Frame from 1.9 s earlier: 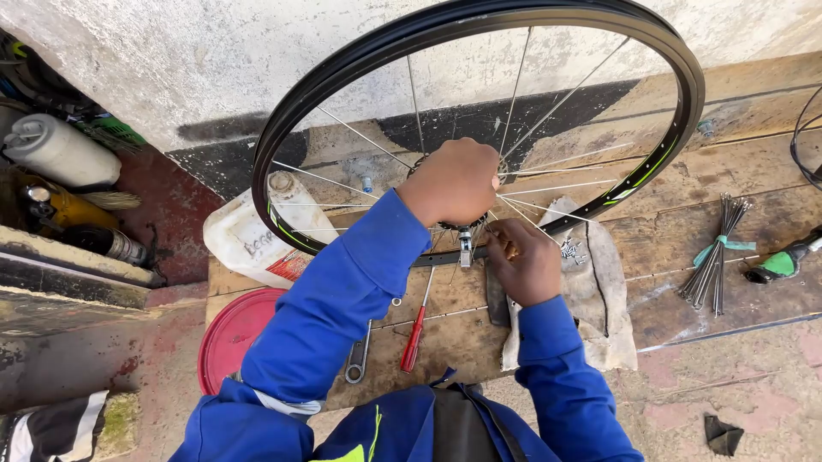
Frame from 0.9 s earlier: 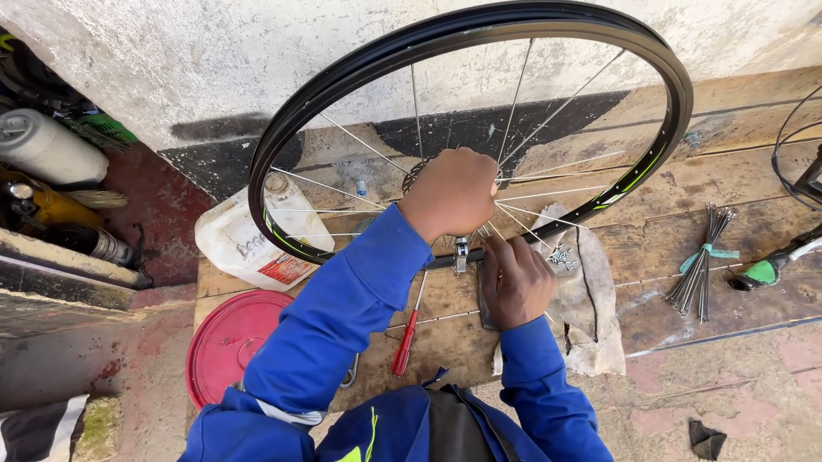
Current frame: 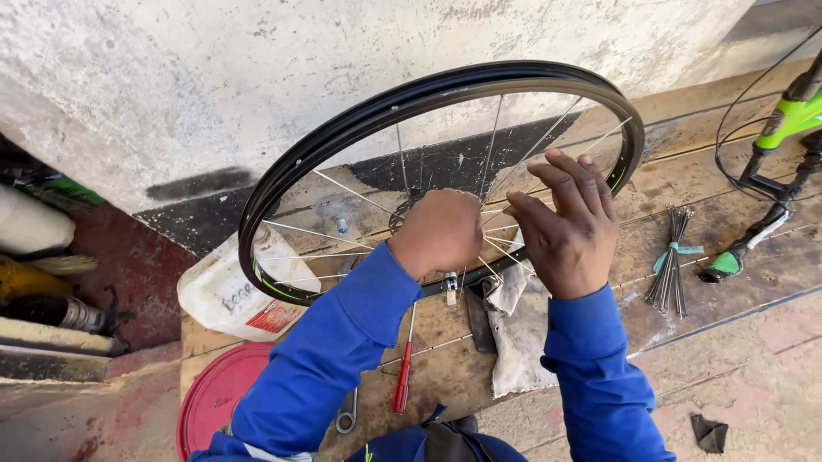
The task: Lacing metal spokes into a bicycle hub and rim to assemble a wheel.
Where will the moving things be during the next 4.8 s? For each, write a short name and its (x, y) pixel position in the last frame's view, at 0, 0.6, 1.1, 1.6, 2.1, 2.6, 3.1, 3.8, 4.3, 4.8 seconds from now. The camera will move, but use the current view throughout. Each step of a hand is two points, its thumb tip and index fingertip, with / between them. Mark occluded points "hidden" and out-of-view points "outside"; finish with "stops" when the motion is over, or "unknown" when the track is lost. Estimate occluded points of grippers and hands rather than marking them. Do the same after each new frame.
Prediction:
black bicycle wheel with hub and spokes: (444, 193) (445, 197) (446, 196) (445, 193) (447, 198) (449, 195) (443, 201) (446, 198) (476, 167) (473, 180)
left hand: (473, 225)/(458, 241) (470, 217)/(459, 239) (475, 220)/(465, 241) (475, 225)/(467, 236) (478, 231)/(466, 233) (477, 232)/(466, 237) (481, 234)/(474, 253) (486, 230)/(471, 238) (468, 177)/(474, 177) (451, 197)/(466, 207)
right hand: (504, 198)/(512, 199) (472, 261)/(465, 257) (460, 260)/(452, 252) (467, 271)/(460, 253) (492, 280)/(491, 277) (568, 219)/(563, 213) (523, 202)/(515, 184) (510, 215)/(508, 218) (509, 156)/(506, 153) (505, 174)/(504, 171)

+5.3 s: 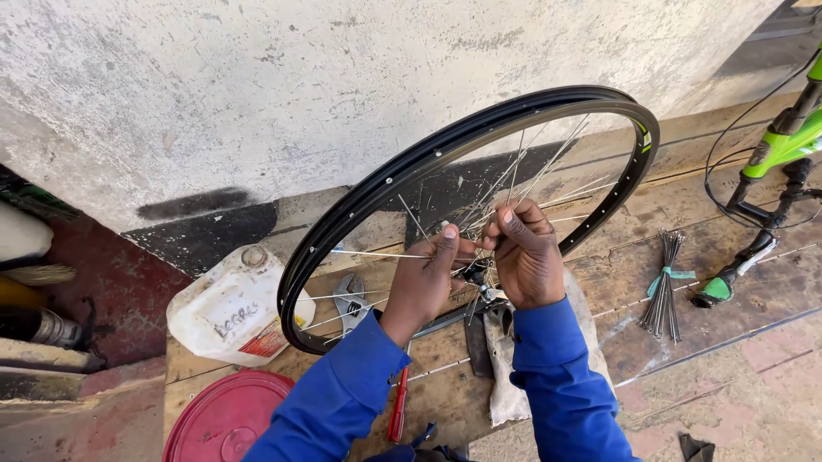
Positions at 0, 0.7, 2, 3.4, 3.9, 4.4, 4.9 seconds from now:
left hand: (451, 229)/(475, 248) (486, 261)/(479, 240) (483, 240)/(481, 243) (486, 222)/(494, 221) (485, 226)/(492, 225) stops
right hand: (506, 210)/(503, 210) (484, 225)/(491, 224) (477, 210)/(483, 182) (564, 222)/(559, 228) (543, 305)/(551, 299) stops

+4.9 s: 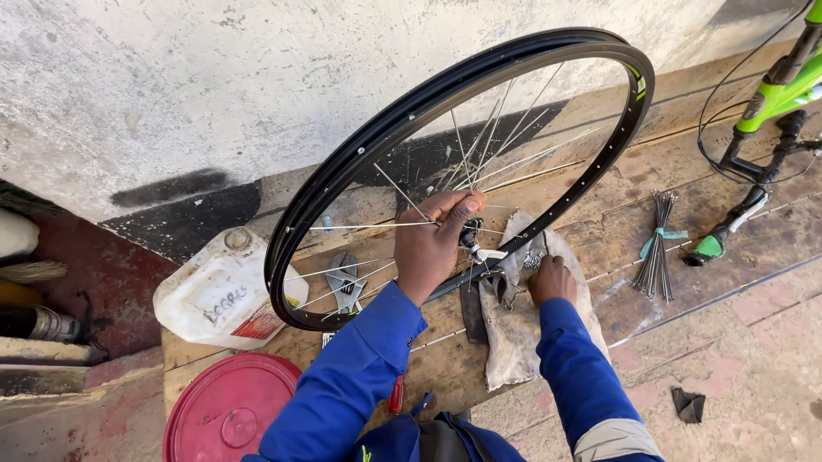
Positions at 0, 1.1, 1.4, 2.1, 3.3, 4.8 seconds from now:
black bicycle wheel with hub and spokes: (460, 187) (457, 190) (454, 192) (460, 206) (445, 207) (476, 210)
left hand: (473, 196)/(481, 195) (474, 190)/(481, 188) (474, 206)/(470, 197) (469, 202)/(455, 187) (473, 256)/(429, 231) (500, 236)/(467, 142)
right hand: (539, 276)/(545, 272) (496, 171)/(497, 152) (459, 172)/(470, 174) (482, 179)/(488, 193) (491, 147)/(482, 183) (496, 179)/(498, 195)

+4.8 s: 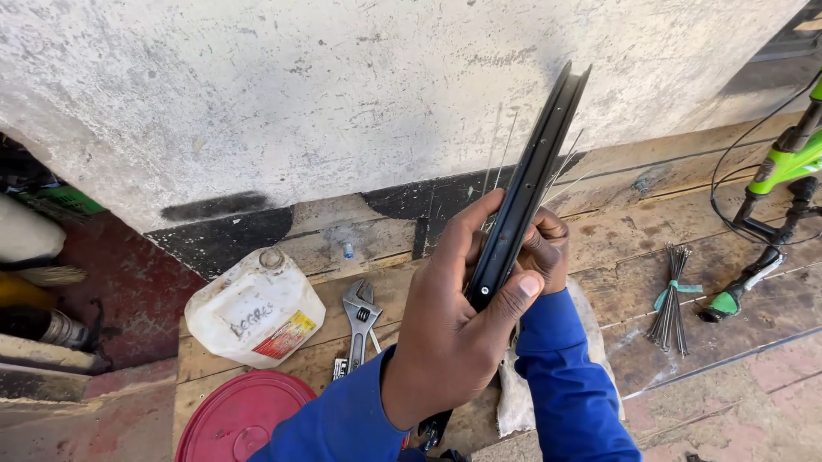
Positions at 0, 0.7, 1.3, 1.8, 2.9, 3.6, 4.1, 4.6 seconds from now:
black bicycle wheel with hub and spokes: (501, 250) (484, 253) (490, 245) (493, 250) (503, 254) (519, 243) (522, 251) (521, 256)
left hand: (532, 276)/(503, 191) (509, 255)/(517, 218) (507, 278)/(511, 214) (505, 281)/(506, 215) (515, 297)/(529, 227) (532, 335)/(546, 305) (535, 349)/(552, 313) (537, 358)/(552, 321)
right hand: (517, 223)/(518, 238) (525, 237)/(520, 253) (517, 238)/(511, 253) (493, 262)/(489, 269) (502, 275)/(496, 277) (514, 248)/(503, 249) (526, 260)/(511, 257) (526, 259)/(514, 244)

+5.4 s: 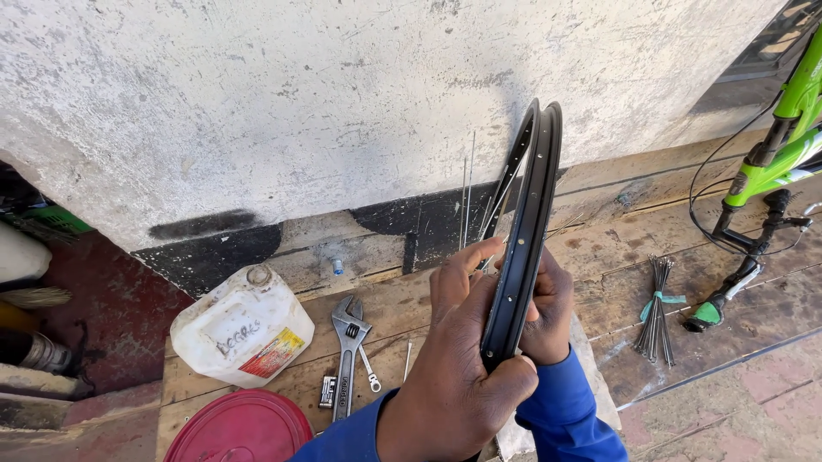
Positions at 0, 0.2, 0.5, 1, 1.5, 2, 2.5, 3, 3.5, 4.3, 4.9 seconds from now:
black bicycle wheel with hub and spokes: (509, 269) (507, 270) (513, 267) (544, 275) (562, 302) (519, 290) (493, 284) (488, 289) (485, 295) (482, 297) (475, 295)
small silver spoke nipple: hidden hidden hidden hidden hidden hidden (555, 340) (545, 313) (520, 321) (515, 322) (508, 322)
left hand: (518, 366)/(526, 322) (517, 368)/(535, 320) (527, 366)/(536, 325) (559, 367)/(577, 338) (587, 393)/(601, 359) (544, 373)/(562, 333) (519, 365)/(537, 329) (522, 371)/(538, 327) (529, 370)/(545, 308) (529, 371)/(538, 298) (518, 353)/(535, 312)
right hand: (491, 280)/(500, 270) (507, 272)/(509, 287) (538, 270)/(525, 270) (538, 366)/(529, 349) (559, 348)/(545, 338) (547, 377)/(547, 364) (564, 356)/(559, 339) (550, 327)/(557, 315) (530, 330)/(526, 336) (526, 331)/(516, 324) (509, 331)/(517, 318)

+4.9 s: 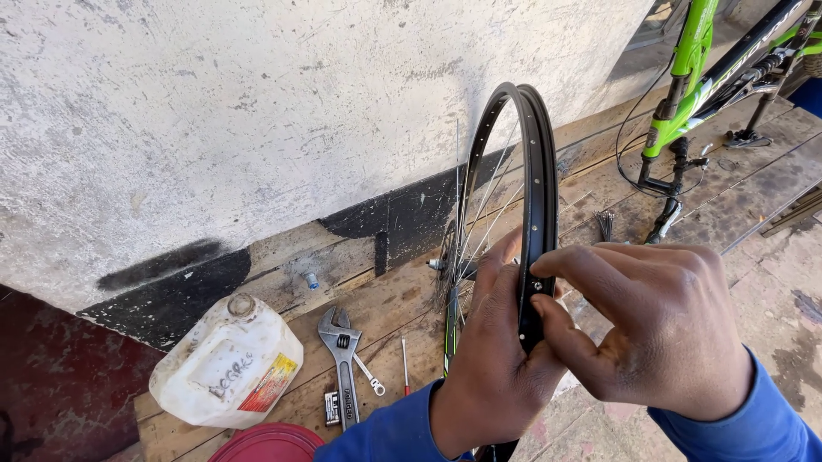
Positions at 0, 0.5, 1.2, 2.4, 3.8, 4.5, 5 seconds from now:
small silver spoke nipple: (537, 285) (539, 288) hidden (523, 323) hidden hidden hidden
left hand: (559, 309)/(555, 271) (561, 319)/(556, 255) (562, 331)/(562, 288) (536, 371)/(548, 312) (538, 309)/(538, 240) (549, 315)/(545, 268) (537, 324)/(538, 275)
right hand: (540, 292)/(543, 280) (536, 284)/(557, 300) (553, 292)/(553, 305) (491, 248)/(504, 263) (495, 275)/(489, 286) (489, 272)/(502, 286) (488, 279)/(513, 295)

